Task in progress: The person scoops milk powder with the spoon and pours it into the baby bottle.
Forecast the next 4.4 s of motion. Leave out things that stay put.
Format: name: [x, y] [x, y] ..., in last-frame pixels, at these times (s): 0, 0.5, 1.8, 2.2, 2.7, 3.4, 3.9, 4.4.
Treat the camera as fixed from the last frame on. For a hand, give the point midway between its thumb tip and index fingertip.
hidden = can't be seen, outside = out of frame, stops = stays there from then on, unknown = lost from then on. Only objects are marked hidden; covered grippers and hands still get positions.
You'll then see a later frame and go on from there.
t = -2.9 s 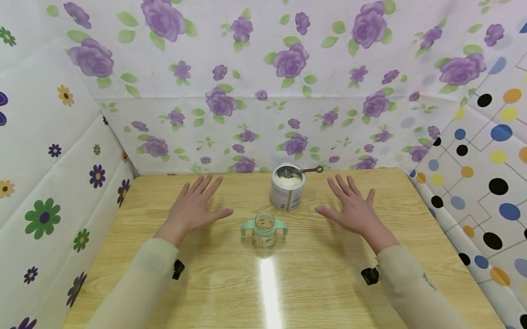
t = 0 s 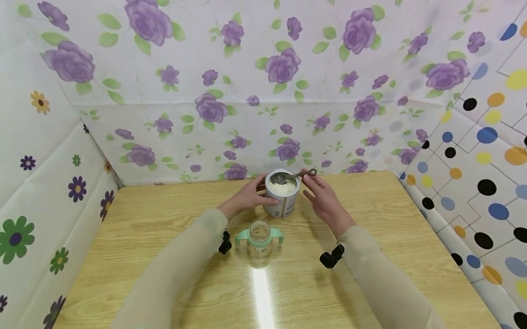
right hand: [300, 174] [297, 170] [294, 163] [292, 161] [293, 167] [291, 176] [296, 174] [301, 174]

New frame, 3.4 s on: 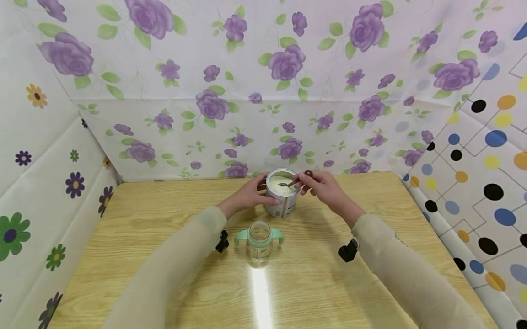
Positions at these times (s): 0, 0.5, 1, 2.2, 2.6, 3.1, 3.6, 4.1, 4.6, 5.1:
left hand: [275, 186] [274, 186] [275, 186] [274, 187] [274, 186] [274, 187] [274, 186] [274, 186] [259, 179] [246, 188]
right hand: [293, 176] [298, 174] [303, 174] stops

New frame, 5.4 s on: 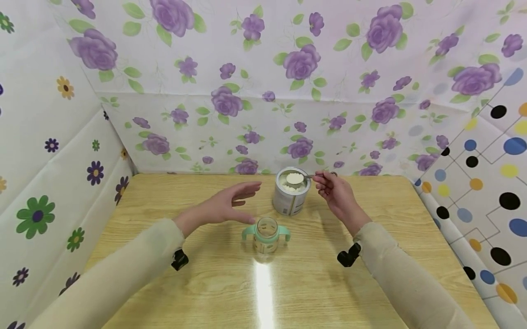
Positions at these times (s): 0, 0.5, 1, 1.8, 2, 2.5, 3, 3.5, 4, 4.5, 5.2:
metal measuring spoon: [309, 176] [308, 178] [307, 179] [311, 173] [311, 172] [302, 190] [289, 208] [284, 214] [283, 216] [281, 221] [278, 225]
left hand: [255, 198] [260, 222] [264, 229] stops
right hand: [315, 172] [315, 173] [315, 174] [320, 170] [322, 168] [312, 183] [297, 197] [291, 203] [287, 206] [282, 214] [279, 222]

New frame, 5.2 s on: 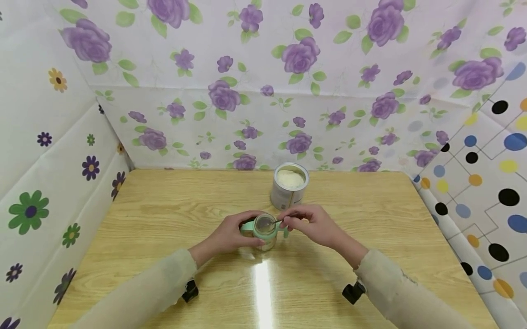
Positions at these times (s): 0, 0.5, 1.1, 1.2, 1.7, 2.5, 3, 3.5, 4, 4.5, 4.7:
metal measuring spoon: [276, 221] [276, 221] [280, 213] [282, 212] [287, 204] [310, 172] [311, 173] [312, 173] [310, 174] [303, 182] [303, 182]
left hand: [263, 226] [263, 226] [263, 226] [263, 226] [263, 227] [259, 193] [271, 178] [281, 179] stops
right hand: [277, 218] [278, 217] [284, 205] [285, 203] [294, 194] [316, 165] [316, 166] [317, 166] [310, 169] [303, 175] [304, 175]

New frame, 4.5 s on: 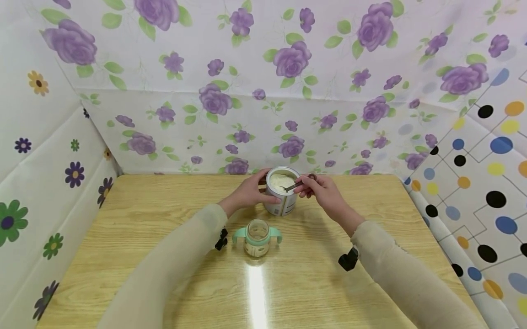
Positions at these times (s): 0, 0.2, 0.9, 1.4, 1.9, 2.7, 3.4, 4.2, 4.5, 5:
right hand: [295, 179] [297, 179] [307, 176] stops

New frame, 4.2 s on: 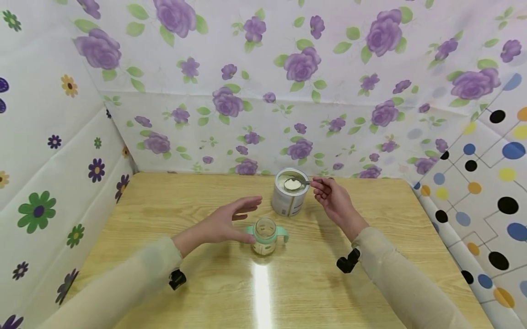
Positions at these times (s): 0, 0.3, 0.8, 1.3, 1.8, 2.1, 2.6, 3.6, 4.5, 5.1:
metal measuring spoon: [306, 183] [305, 183] [305, 182] [307, 179] [300, 187] [290, 202] [282, 214] [278, 222] [276, 227] [281, 219]
left hand: [257, 215] [261, 225] [265, 229] stops
right hand: [314, 178] [314, 177] [314, 177] [316, 176] [310, 180] [298, 193] [287, 203] [280, 216] [277, 222] [285, 210]

